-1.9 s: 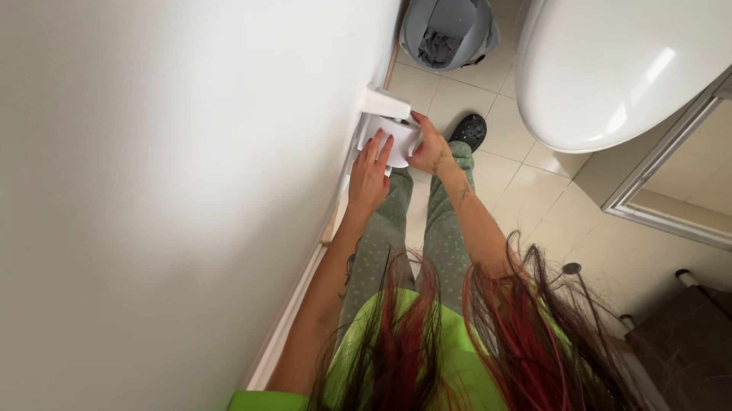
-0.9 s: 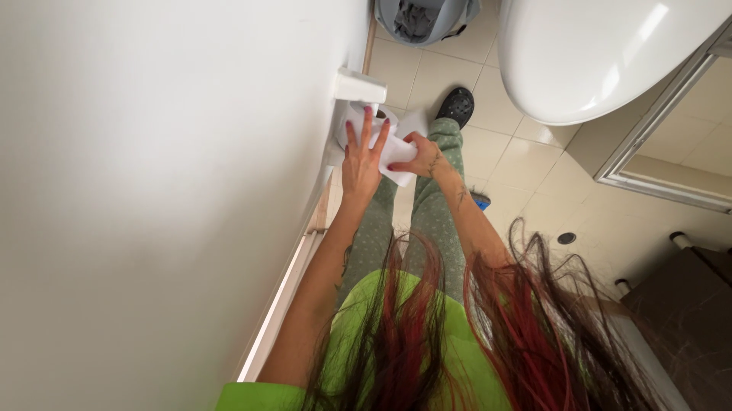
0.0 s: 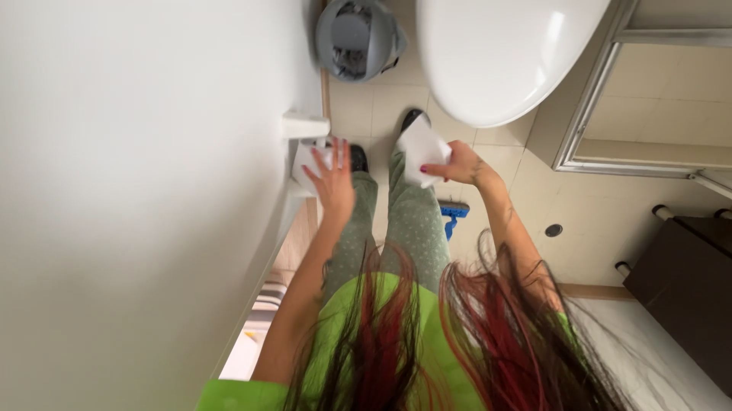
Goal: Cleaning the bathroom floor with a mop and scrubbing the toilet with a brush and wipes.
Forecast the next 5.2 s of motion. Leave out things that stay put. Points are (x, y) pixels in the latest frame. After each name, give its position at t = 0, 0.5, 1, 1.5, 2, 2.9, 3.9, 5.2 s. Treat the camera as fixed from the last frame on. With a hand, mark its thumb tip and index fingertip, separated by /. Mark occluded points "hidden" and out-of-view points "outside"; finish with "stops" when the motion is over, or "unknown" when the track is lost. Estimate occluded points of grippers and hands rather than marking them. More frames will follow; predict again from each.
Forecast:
piece of white toilet paper: (423, 150) (474, 108) (470, 61) (485, 92) (493, 111) (486, 115) outside (505, 48)
white toilet lid: (503, 46) (503, 46) (503, 46) (503, 46) (503, 46) (447, 27) outside outside
left hand: (342, 176)/(347, 137) (472, 134)/(459, 134) (470, 76)/(465, 69) (471, 108)/(469, 87) (464, 109)/(464, 107) (445, 116)/(462, 88) outside (435, 91)/(464, 44)
right hand: (419, 167)/(435, 162) (478, 103)/(474, 114) (500, 93)/(474, 102) (487, 99)/(482, 98) (513, 108)/(492, 88) (498, 120)/(494, 122) outside (507, 69)/(511, 37)

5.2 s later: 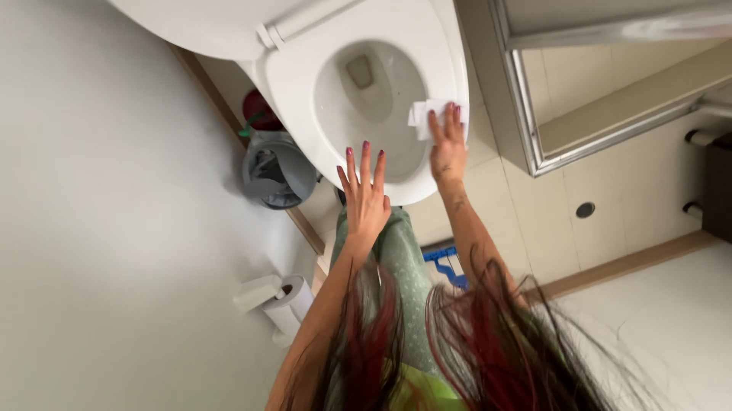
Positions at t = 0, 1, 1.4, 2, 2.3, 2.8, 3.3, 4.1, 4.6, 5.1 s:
piece of white toilet paper: (433, 118) (429, 90) (429, 113) (433, 102) (424, 83) (425, 77) (430, 143) (436, 118) (415, 68) (399, 179)
left hand: (377, 193)/(382, 151) (362, 190)/(360, 152) (367, 188)/(365, 150) (369, 181)/(371, 145) (374, 179)/(379, 142) (370, 174)/(377, 138) (383, 169)/(389, 134) (388, 164)/(396, 129) (374, 168)/(379, 131) (374, 174)/(380, 139)
right hand: (445, 135)/(434, 108) (425, 106)/(418, 97) (432, 120)/(418, 112) (426, 114)/(415, 106) (421, 97)/(414, 92) (420, 94)/(414, 83) (433, 153)/(426, 138) (441, 133)/(439, 114) (419, 85)/(415, 62) (400, 186)/(393, 173)

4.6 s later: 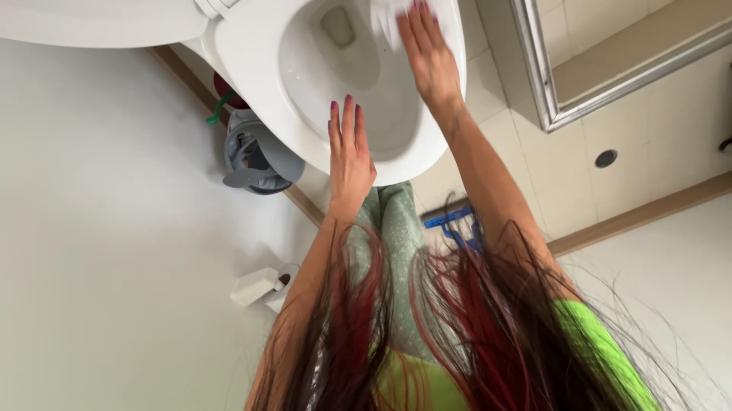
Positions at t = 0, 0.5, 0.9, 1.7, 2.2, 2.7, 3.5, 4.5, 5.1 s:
piece of white toilet paper: (400, 21) (394, 157) (445, 85) (429, 145) (450, 139) (430, 157) (402, 52) hidden hidden
left hand: (361, 151)/(361, 109) (361, 158)/(363, 118) (363, 173)/(366, 135) (374, 176)/(381, 144) (387, 175)/(397, 137) (392, 174)/(390, 144) (367, 165)/(371, 139) (346, 150)/(348, 117) (324, 170)/(328, 143)
right hand: (407, 42)/(400, 13) (396, 164)/(387, 148) (439, 99)/(424, 77) (439, 157)/(432, 134) (445, 156)/(445, 131) (437, 160)/(438, 150) (417, 48)/(404, 33) (390, 28)/(384, 23) (415, 130)/(413, 128)

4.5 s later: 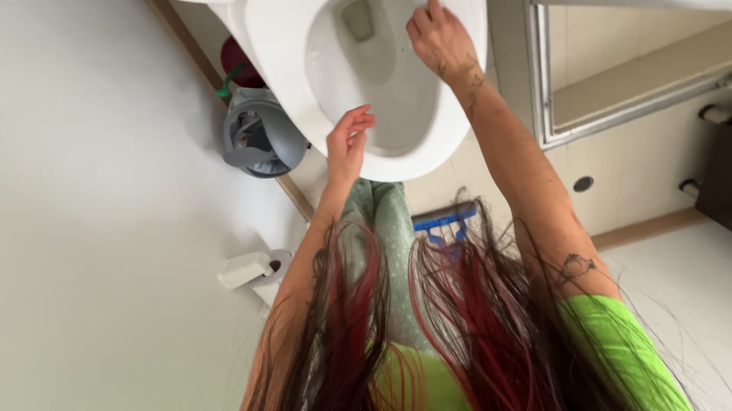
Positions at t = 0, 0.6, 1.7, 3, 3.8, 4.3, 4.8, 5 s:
piece of white toilet paper: hidden hidden (281, 148) (228, 122) (236, 132) stops
red toilet brush with green handle: (238, 70) (238, 70) (238, 70) (238, 70) (238, 70) (250, 74) (225, 53) (229, 60)
dark red toilet brush holder: (242, 62) (242, 62) (242, 62) (242, 62) (242, 62) (242, 62) (224, 46) (234, 51)
left hand: (362, 140)/(368, 109) (336, 158)/(345, 132) (255, 196)/(251, 177) (247, 200)/(234, 180) (229, 177)/(217, 157) stops
right hand: (420, 29)/(415, 23) (425, 132)/(423, 130) (298, 158)/(288, 145) (258, 128)/(240, 126) (276, 79)/(279, 87) (276, 85)/(274, 80) (266, 64)/(265, 63) (268, 74)/(266, 72)

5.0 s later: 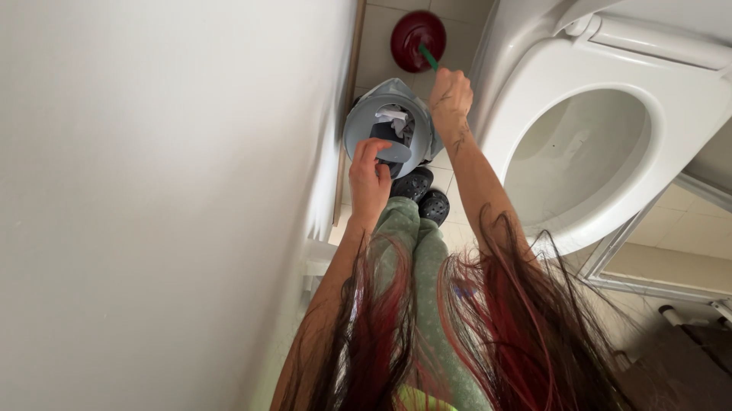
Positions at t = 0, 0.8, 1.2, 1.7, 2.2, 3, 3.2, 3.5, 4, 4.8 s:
red toilet brush with green handle: (424, 50) (428, 56) (547, 171) (562, 196) (542, 118) (577, 127) (575, 129) (556, 184) (562, 198) (554, 203)
dark red toilet brush holder: (417, 41) (400, 47) stops
left hand: (379, 170)/(390, 145) (398, 188)/(414, 169) (445, 249)/(466, 237) (489, 249)/(513, 243) (477, 216)/(502, 209) (483, 204)/(506, 196) (487, 205)/(511, 198) (494, 211)/(520, 206) (507, 225)/(533, 219) (505, 220)/(530, 215)
right hand: (445, 87)/(442, 83) (459, 131)/(456, 109) (530, 287)/(519, 275) (534, 256)/(536, 230) (525, 153)/(522, 143) (539, 181)/(549, 164) (538, 186)/(544, 169) (533, 233)/(536, 208) (527, 235)/(520, 222) (531, 230)/(519, 231)

